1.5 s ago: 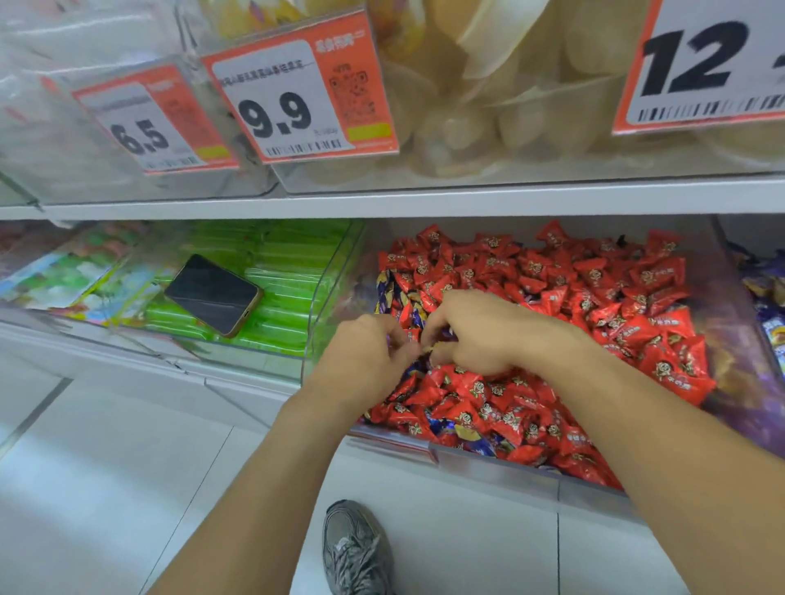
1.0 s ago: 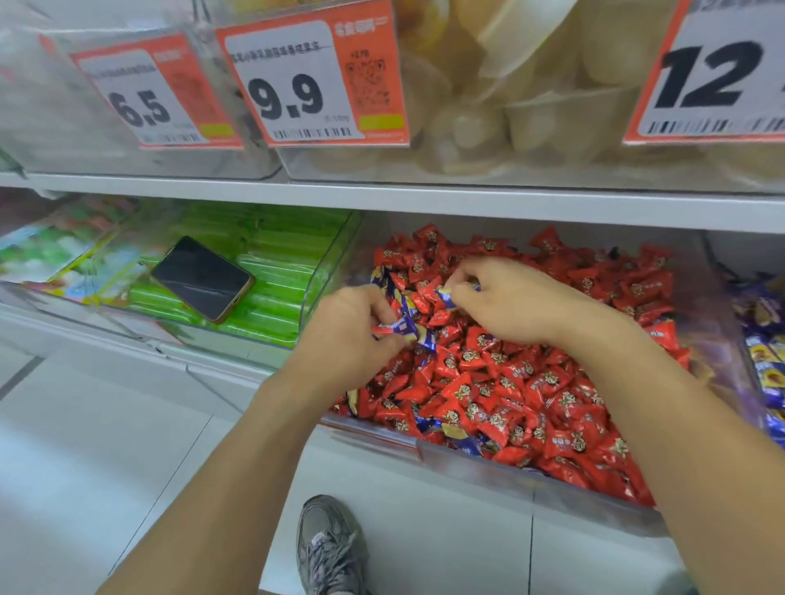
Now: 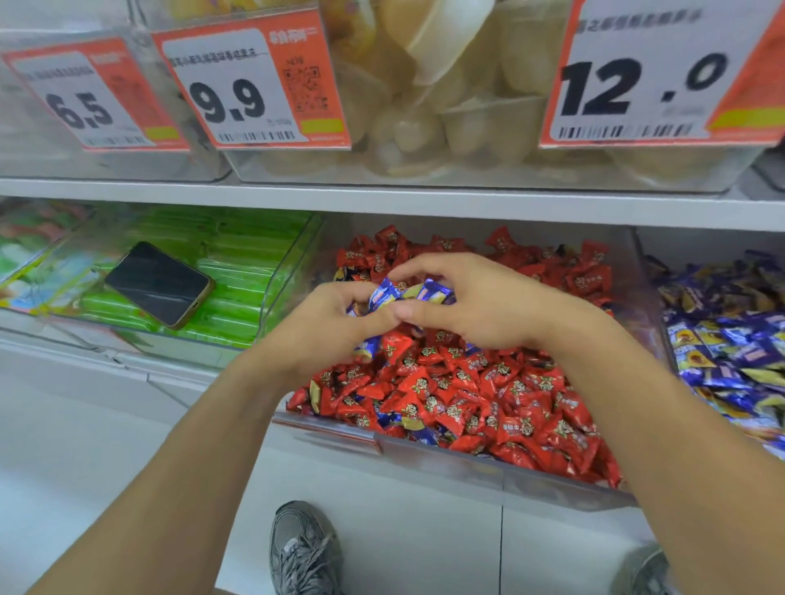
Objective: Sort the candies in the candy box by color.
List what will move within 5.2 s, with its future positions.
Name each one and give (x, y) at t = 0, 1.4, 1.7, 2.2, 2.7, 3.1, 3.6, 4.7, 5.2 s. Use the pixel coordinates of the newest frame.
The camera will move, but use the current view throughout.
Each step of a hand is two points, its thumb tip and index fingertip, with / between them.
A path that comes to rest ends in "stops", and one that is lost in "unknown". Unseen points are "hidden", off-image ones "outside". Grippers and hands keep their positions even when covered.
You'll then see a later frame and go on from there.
handful of blue and red candies: (351, 292) (351, 292) (351, 292) (349, 304) (347, 316) (335, 305) (356, 302) (481, 394) (481, 394)
left hand: (410, 302)/(407, 317) outside (466, 317)/(475, 323) (362, 347)/(323, 336) (347, 341)/(317, 337) (349, 335)/(318, 341) (399, 354)/(341, 300) (448, 345)/(458, 324) (429, 334)/(449, 304)
right hand: (394, 306)/(387, 284) outside (692, 264)/(706, 295) (363, 335)/(344, 264) (357, 358)/(327, 296) (351, 352)/(343, 292) (388, 353)/(339, 287) (528, 329)/(529, 326) (514, 358)/(510, 334)

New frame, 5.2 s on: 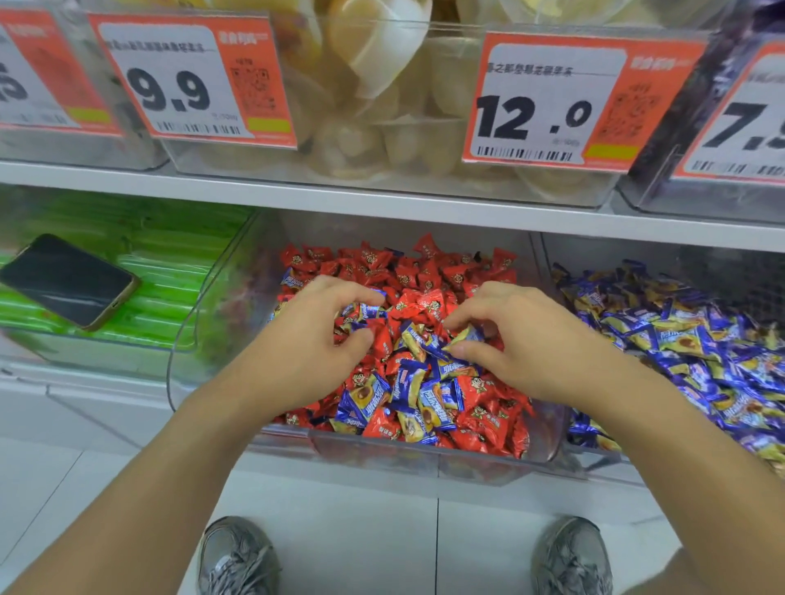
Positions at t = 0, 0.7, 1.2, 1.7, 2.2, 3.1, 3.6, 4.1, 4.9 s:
bunch of blue-wrapped candies: hidden (356, 363) (376, 363) (360, 328) (391, 321) hidden hidden hidden hidden
bunch of blue-wrapped candies: hidden (458, 369) (447, 343) (422, 332) (516, 317) (693, 319) hidden hidden hidden
bunch of blue-wrapped candies: hidden hidden hidden hidden hidden hidden hidden (399, 392) (423, 413)
bunch of blue-wrapped candies: hidden hidden hidden hidden hidden hidden hidden (435, 385) (467, 329)
left hand: (370, 328)/(388, 299) (370, 363)/(379, 360) (399, 378)/(376, 361) (393, 329)/(382, 334) (407, 320)/(407, 325) (693, 346)/(665, 310) (451, 406)/(449, 384) (418, 400)/(407, 390) (426, 411)/(424, 397)
right hand: (445, 348)/(442, 326) (438, 380)/(457, 364) (426, 363)/(422, 325) (411, 352)/(417, 326) (502, 301)/(487, 293) (679, 303)/(679, 284) (553, 341)/(545, 326) (424, 428)/(422, 360) (469, 334)/(443, 329)

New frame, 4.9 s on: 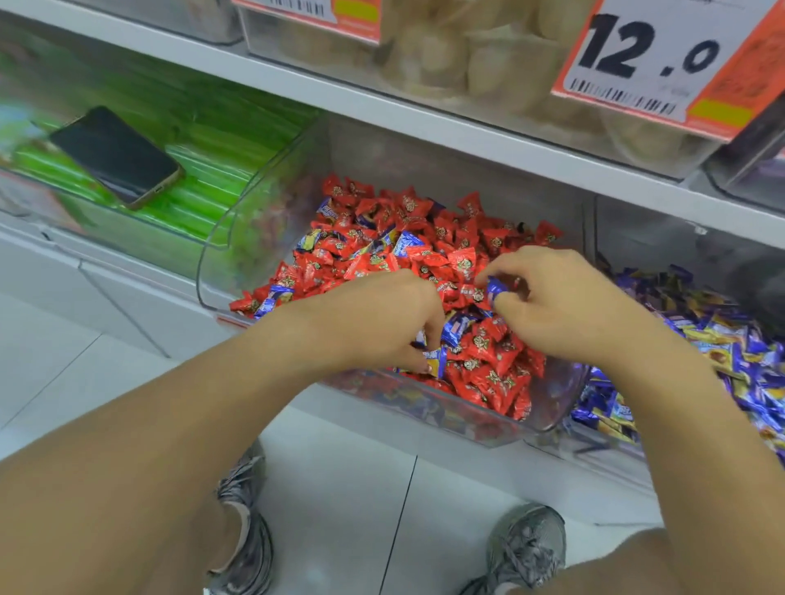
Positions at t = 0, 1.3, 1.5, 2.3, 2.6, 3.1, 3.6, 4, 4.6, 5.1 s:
bunch of blue-wrapped candies: (433, 359) (352, 313) (322, 269) (321, 268) (343, 249) (521, 272) hidden hidden hidden hidden
bunch of blue-wrapped candies: (497, 290) (400, 307) (414, 305) (409, 336) (423, 302) (605, 285) (733, 305) hidden hidden hidden
bunch of blue-wrapped candies: hidden hidden hidden hidden hidden hidden hidden hidden (497, 294) (477, 272)
left hand: (437, 358)/(438, 345) (361, 337)/(344, 322) (334, 289)/(303, 282) (332, 278)/(297, 288) (351, 255)/(319, 269) (577, 255)/(547, 294) (684, 335)/(683, 248) (426, 257)/(416, 222) (423, 257)/(429, 230) (377, 235)/(378, 225)
right hand: (499, 294)/(472, 285) (389, 325)/(387, 303) (400, 290)/(389, 284) (382, 385)/(382, 353) (409, 308)/(397, 279) (567, 283)/(573, 297) (706, 315)/(724, 265) (599, 272)/(566, 244) (481, 314)/(492, 282) (479, 277)/(477, 264)

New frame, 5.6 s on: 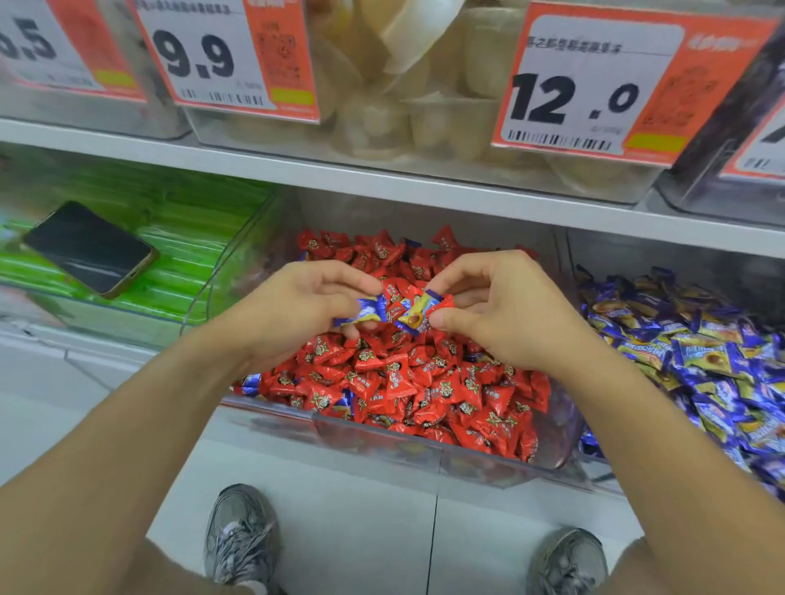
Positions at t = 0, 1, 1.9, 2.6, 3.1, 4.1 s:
bunch of blue-wrapped candies: (365, 312) (337, 302) (294, 314) (283, 301) (341, 309) (611, 306)
bunch of blue-wrapped candies: (420, 312) (412, 300) (374, 280) (375, 274) (448, 286) (697, 329)
left hand: (358, 311)/(377, 301) (345, 302)/(339, 298) (309, 319)/(310, 318) (305, 301)/(301, 305) (377, 308)/(369, 305) (648, 301)/(647, 306)
right hand: (425, 322)/(427, 300) (410, 306)/(411, 287) (380, 288)/(354, 276) (367, 291)/(358, 271) (364, 315)/(351, 307) (650, 323)/(644, 321)

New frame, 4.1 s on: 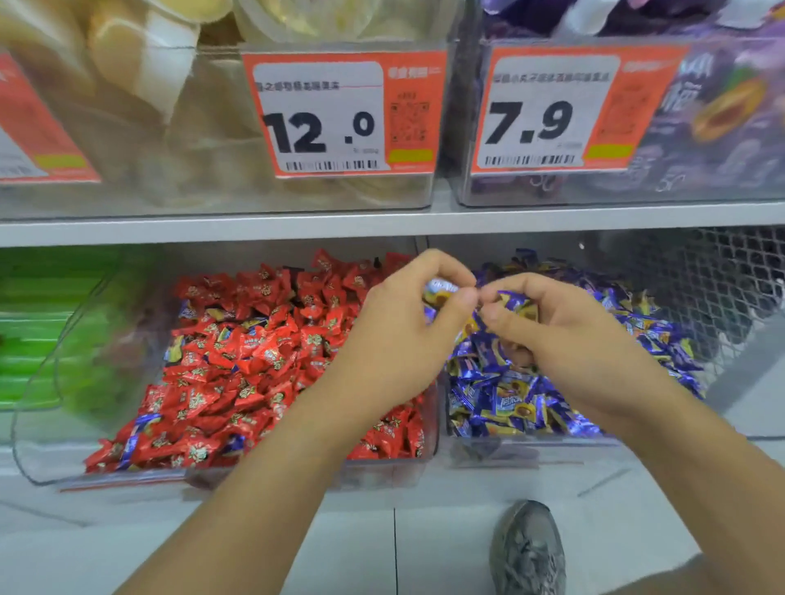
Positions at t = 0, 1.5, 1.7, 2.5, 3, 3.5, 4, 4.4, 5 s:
bunch of blue-wrapped candies: hidden hidden hidden (216, 370) (231, 369) (193, 337) (202, 348) (224, 349) (253, 396)
bunch of blue-wrapped candies: hidden hidden hidden hidden hidden (330, 361) (302, 292) (327, 299) (394, 316)
left hand: (468, 288)/(470, 291) (196, 383)/(136, 359) (204, 372)/(128, 324) (256, 392)/(236, 366) (246, 384)/(246, 357) (207, 333)/(216, 328) (227, 352)/(203, 362) (243, 366)/(228, 354) (269, 408)/(261, 390)
right hand: (478, 305)/(473, 304) (199, 374)/(187, 357) (178, 364)/(183, 355) (301, 378)/(268, 320) (318, 355)/(296, 318) (311, 398)/(320, 351) (301, 301)/(276, 305) (304, 312)/(305, 313) (354, 368)/(380, 334)

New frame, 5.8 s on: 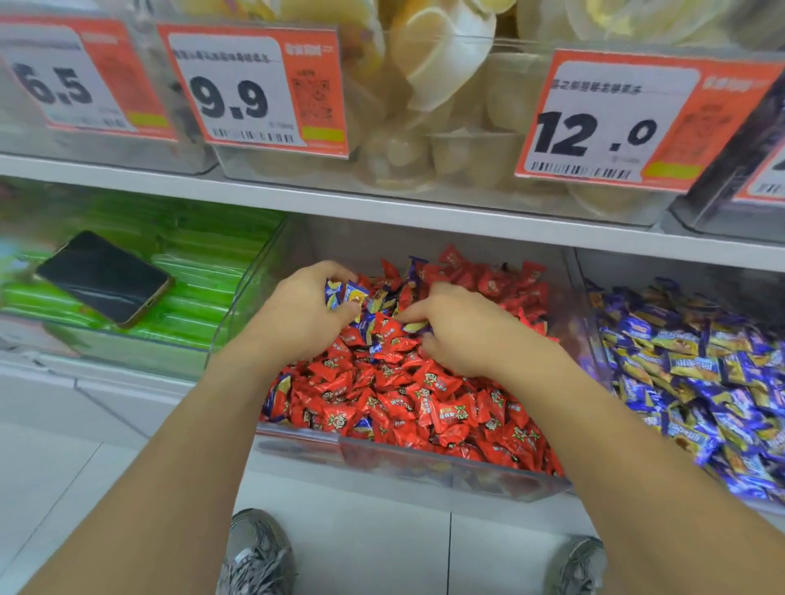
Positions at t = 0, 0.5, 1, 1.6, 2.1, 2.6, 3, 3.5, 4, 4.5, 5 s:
bunch of blue-wrapped candies: (345, 294) (380, 290) (599, 329) hidden hidden hidden hidden hidden hidden hidden hidden
bunch of blue-wrapped candies: (416, 328) (456, 297) (711, 333) hidden hidden hidden hidden hidden hidden hidden hidden
handful of blue and red candies: hidden hidden hidden hidden hidden (356, 315) (348, 318) (384, 347) (418, 345) (424, 330) (422, 332)
left hand: (359, 300)/(356, 279) (402, 283)/(403, 278) (624, 322)/(638, 312) (571, 350)/(577, 341) (381, 414)/(369, 368) (360, 335)/(327, 329) (381, 377)/(310, 295) (383, 378)/(375, 300) (395, 377)/(385, 336) (369, 321)/(385, 301) (377, 343)/(373, 329)
right hand: (423, 330)/(390, 309) (443, 298)/(449, 308) (649, 334)/(659, 318) (756, 369)/(746, 314) (434, 366)/(422, 323) (380, 294)/(377, 264) (362, 354)/(327, 304) (389, 387)/(362, 347) (444, 393)/(427, 336) (476, 350)/(447, 296) (465, 334)/(447, 288)

